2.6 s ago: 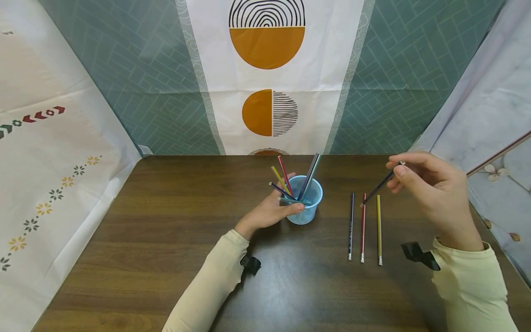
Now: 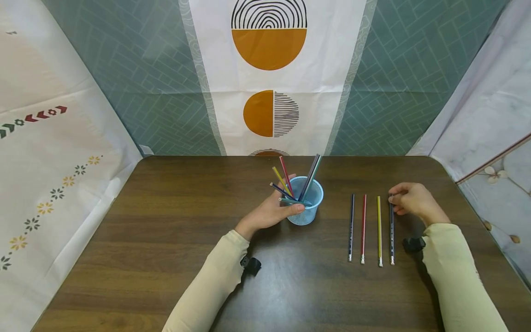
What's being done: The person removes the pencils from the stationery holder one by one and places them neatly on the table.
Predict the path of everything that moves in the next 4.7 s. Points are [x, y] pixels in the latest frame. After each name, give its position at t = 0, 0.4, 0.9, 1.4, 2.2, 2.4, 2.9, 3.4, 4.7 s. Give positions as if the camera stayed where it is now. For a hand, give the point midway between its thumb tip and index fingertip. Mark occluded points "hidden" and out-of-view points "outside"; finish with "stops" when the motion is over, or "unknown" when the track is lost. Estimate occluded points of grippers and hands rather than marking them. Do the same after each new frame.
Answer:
green pencil: [312, 178] [312, 178] [312, 178] [312, 178] [312, 178] [312, 178] [312, 178] [318, 181] [324, 179]
right hand: [388, 196] [384, 200] [384, 200] [386, 195] [354, 173] [342, 168] [323, 162] [324, 168] [331, 167]

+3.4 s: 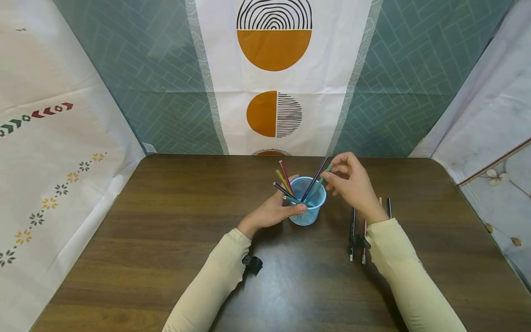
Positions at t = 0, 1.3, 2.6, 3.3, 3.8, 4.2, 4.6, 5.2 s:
green pencil: [320, 182] [326, 181] [359, 166] [364, 172] [355, 185] [359, 189] [374, 189] [394, 200]
right hand: [327, 169] [334, 168] [377, 151] [378, 152] [364, 160] [368, 164] [380, 162] [389, 164]

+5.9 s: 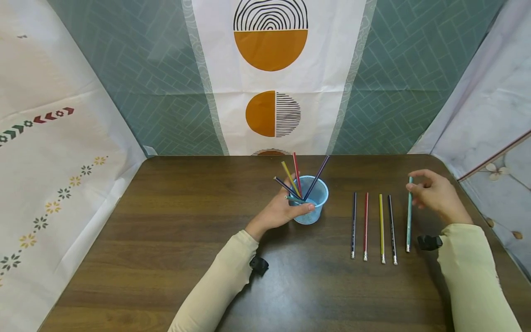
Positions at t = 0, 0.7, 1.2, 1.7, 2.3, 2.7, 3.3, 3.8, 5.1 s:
green pencil: [409, 214] [407, 230] [406, 232] [405, 232] [397, 226] stops
purple and silver pencil: [317, 178] [317, 178] [317, 178] [317, 178] [317, 178] [317, 178] [319, 184] [346, 176] [361, 172]
right hand: [407, 180] [399, 199] [397, 200] [397, 200] [368, 177] [336, 162] [331, 165] [369, 152] [391, 147]

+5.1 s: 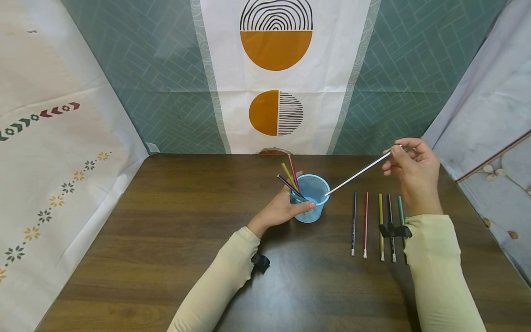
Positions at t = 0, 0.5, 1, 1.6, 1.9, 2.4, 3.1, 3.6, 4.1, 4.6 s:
purple and silver pencil: [363, 171] [367, 172] [360, 192] [351, 209] [348, 212] [344, 218] [343, 223] [341, 226] stops
right hand: [392, 147] [397, 149] [375, 156] [355, 170] [350, 176] [344, 184] [341, 188] [339, 191] stops

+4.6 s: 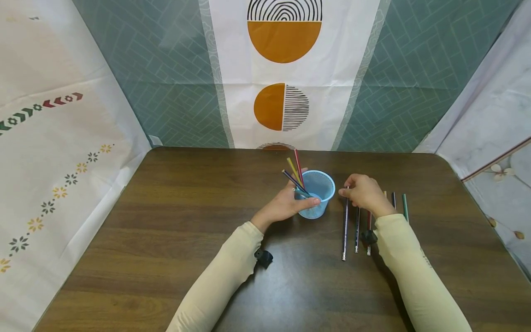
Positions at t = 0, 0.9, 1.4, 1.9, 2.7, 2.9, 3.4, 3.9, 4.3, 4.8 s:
purple and silver pencil: [346, 225] [346, 231] [346, 231] [346, 233] [348, 211] stops
green pencil: [303, 194] [303, 194] [303, 194] [303, 194] [303, 194] [303, 194] [302, 196] [316, 188] [343, 176] [364, 168]
left hand: [311, 184] [311, 183] [311, 183] [312, 183] [310, 187] [310, 186] [314, 196] stops
right hand: [341, 191] [339, 196] [341, 195] [339, 211] [332, 182] [320, 179] [291, 197] [304, 191] [341, 166] [375, 150]

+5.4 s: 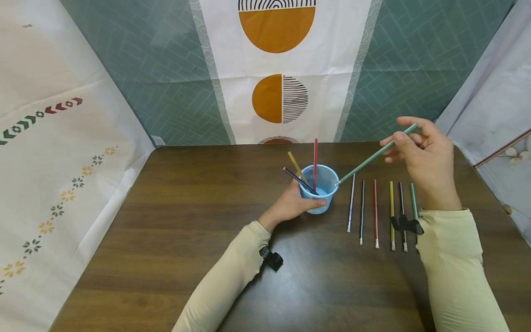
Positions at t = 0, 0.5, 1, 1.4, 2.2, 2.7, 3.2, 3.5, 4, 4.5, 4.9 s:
green pencil: [377, 154] [387, 165] [421, 170] [452, 165] [446, 186] [443, 199] [440, 210] [439, 210] [439, 208] [442, 206] [452, 186]
left hand: [320, 187] [318, 186] [315, 188] [312, 182] stops
right hand: [394, 127] [395, 124] [419, 128] [458, 131] [440, 157] [433, 172] [428, 185] [426, 187] [424, 188] [423, 187] [418, 174]

